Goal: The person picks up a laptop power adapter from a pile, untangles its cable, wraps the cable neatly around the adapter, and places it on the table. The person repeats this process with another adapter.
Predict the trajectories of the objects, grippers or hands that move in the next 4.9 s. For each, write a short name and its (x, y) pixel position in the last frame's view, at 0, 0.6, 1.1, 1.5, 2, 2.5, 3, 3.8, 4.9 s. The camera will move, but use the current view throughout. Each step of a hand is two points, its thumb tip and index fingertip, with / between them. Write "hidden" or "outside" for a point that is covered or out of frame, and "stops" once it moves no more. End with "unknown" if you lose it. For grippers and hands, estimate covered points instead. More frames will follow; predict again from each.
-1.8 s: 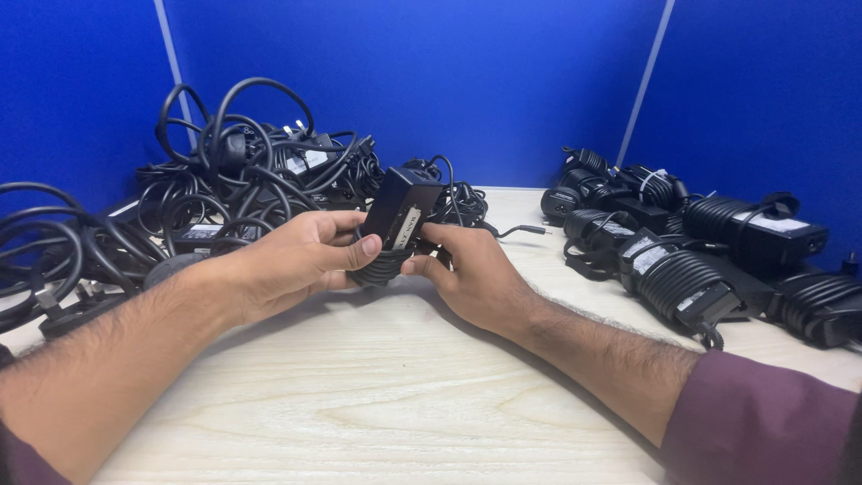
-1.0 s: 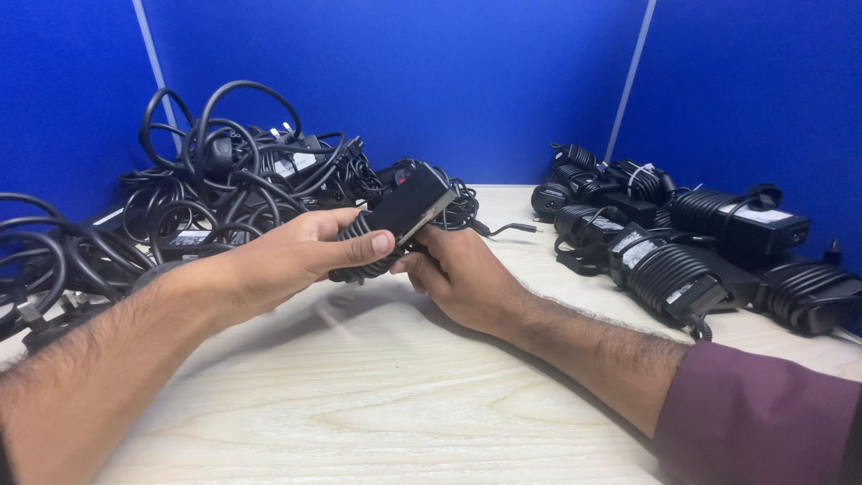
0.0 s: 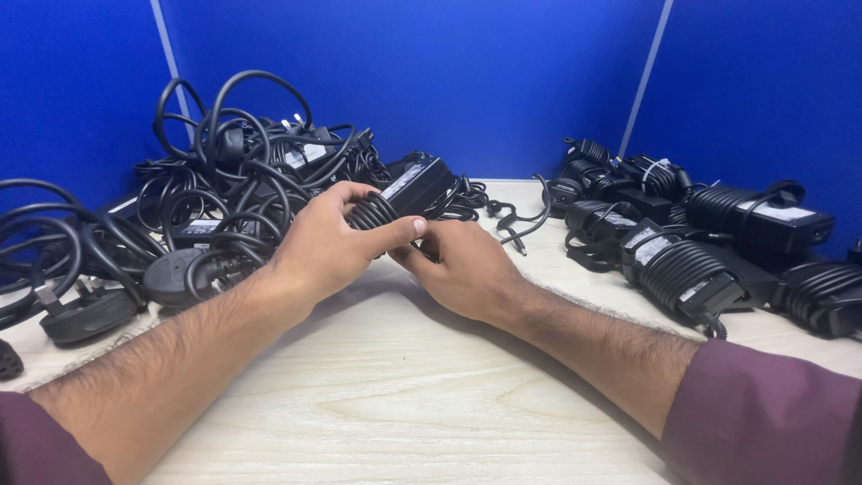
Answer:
black laptop power adapter with cable: (397, 199) (387, 200) (402, 229) (397, 254) (403, 277) (413, 289) (424, 266) (360, 201) (385, 203)
left hand: (420, 228)/(377, 202) (408, 225)/(356, 189) (409, 271)/(376, 218) (397, 287)/(394, 233) (403, 298)/(398, 260) (410, 288)/(416, 210) (415, 244)/(446, 224) (336, 185)/(364, 205) (402, 210)/(379, 205)
right hand: (395, 248)/(414, 266) (409, 249)/(414, 253) (405, 254)/(414, 247) (398, 266)/(404, 249) (399, 271)/(405, 251) (404, 266)/(418, 261) (436, 220)/(425, 227) (382, 248)/(398, 227) (392, 237)/(417, 266)

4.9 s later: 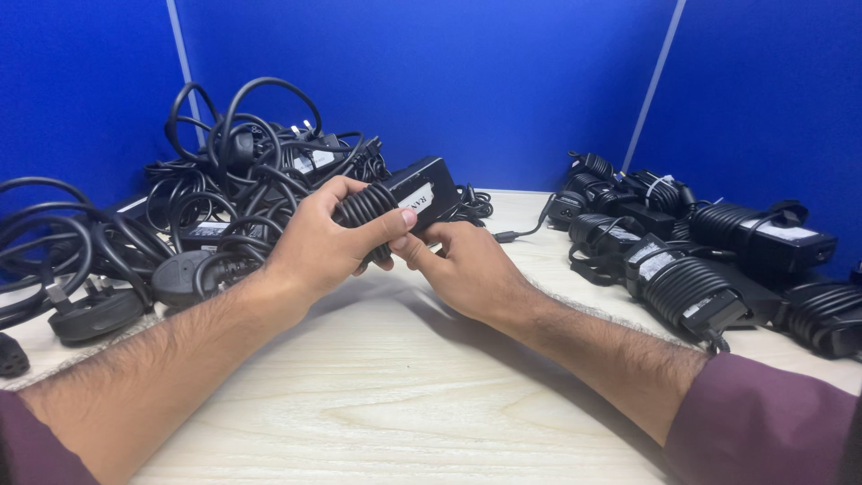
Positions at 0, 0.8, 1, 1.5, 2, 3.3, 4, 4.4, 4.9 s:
black laptop power adapter with cable: (391, 209) (390, 212) (389, 221) (384, 215) (387, 215) (385, 207) (360, 200) (360, 205) (367, 217)
left hand: (408, 217)/(385, 211) (399, 217)/(386, 227) (400, 215)/(395, 238) (388, 212)/(382, 238) (390, 209)/(386, 236) (396, 203)/(383, 209) (381, 201)/(349, 190) (376, 205)/(345, 184) (371, 205)/(356, 197)
right hand: (396, 242)/(420, 272) (387, 234)/(405, 278) (395, 237)/(434, 293) (407, 227)/(399, 266) (393, 226)/(396, 265) (397, 218)/(409, 282) (396, 253)/(399, 247) (395, 265)/(397, 260) (393, 268)/(401, 265)

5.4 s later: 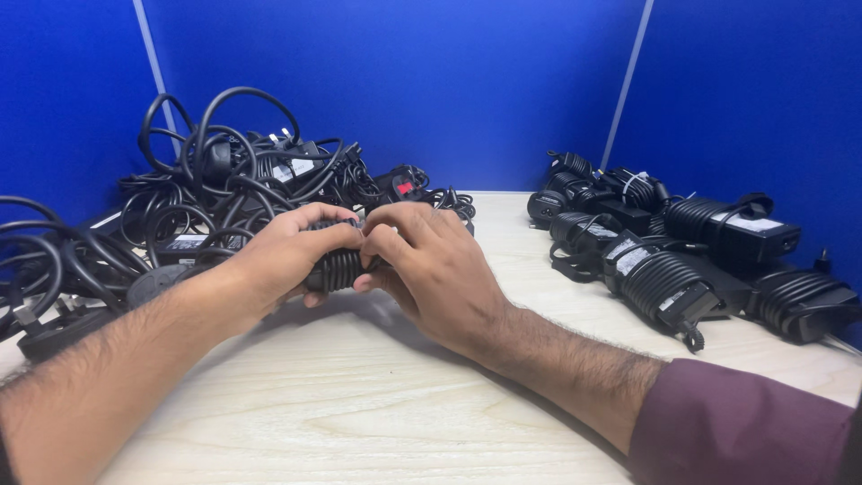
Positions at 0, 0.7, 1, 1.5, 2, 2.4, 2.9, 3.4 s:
black laptop power adapter with cable: (361, 259) (366, 255) (365, 260) (364, 275) (374, 283) (374, 286) stops
left hand: (362, 228)/(364, 228) (374, 283)/(366, 234) (377, 293)/(363, 239) (370, 329)/(379, 247) (380, 321)/(389, 264) (396, 305)/(388, 265) (397, 289)/(391, 260) (390, 276)/(390, 247)
right hand: (353, 285)/(372, 250) (381, 279)/(381, 260) (382, 284)/(374, 264) (360, 303)/(374, 273) (359, 288)/(390, 271) (371, 271)/(382, 265) (375, 267)/(392, 262) (380, 259)/(390, 248)

